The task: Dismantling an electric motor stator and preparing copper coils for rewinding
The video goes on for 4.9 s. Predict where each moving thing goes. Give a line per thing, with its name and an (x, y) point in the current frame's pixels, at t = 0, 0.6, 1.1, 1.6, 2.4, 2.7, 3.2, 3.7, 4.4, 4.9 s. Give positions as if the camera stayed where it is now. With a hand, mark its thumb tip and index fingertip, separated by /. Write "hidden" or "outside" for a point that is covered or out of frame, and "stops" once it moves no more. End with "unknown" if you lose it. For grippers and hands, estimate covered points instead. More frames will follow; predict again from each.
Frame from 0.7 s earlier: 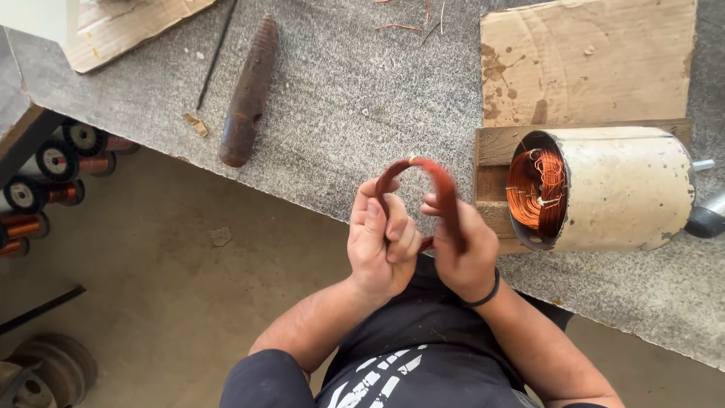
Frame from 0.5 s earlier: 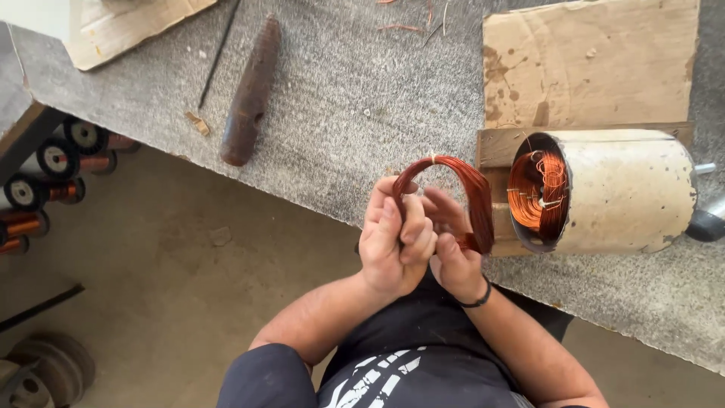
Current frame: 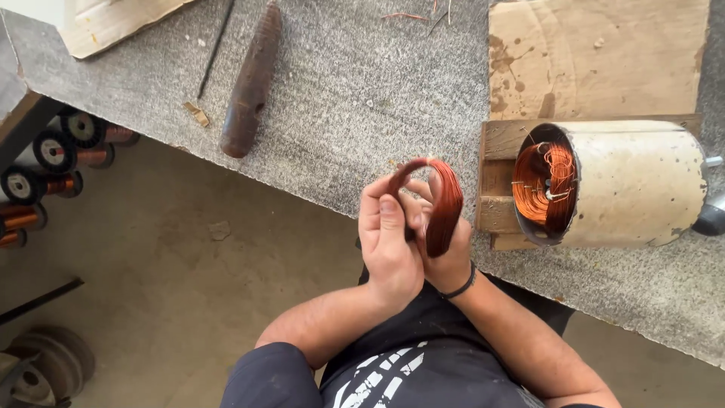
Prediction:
copper wire coil: (428, 206) (450, 218) (457, 226) (441, 244) (454, 225) (453, 229) (458, 244) (473, 258) (464, 248) (478, 243)
left hand: (384, 198)/(401, 180) (415, 213)/(426, 188) (410, 204)/(433, 190) (423, 266)/(476, 214) (441, 203)/(458, 166) (445, 189)/(461, 161) (460, 206)/(454, 193) (479, 239)/(490, 219) (473, 288)/(494, 246) (452, 263)/(467, 222)
right hand: (417, 224)/(436, 173) (479, 256)/(438, 209) (487, 276)/(407, 227) (424, 301)/(408, 268) (467, 263)/(453, 259) (457, 277)/(439, 264) (468, 283)/(455, 277) (467, 294)/(445, 278) (491, 294)/(457, 278) (530, 263)/(479, 272)

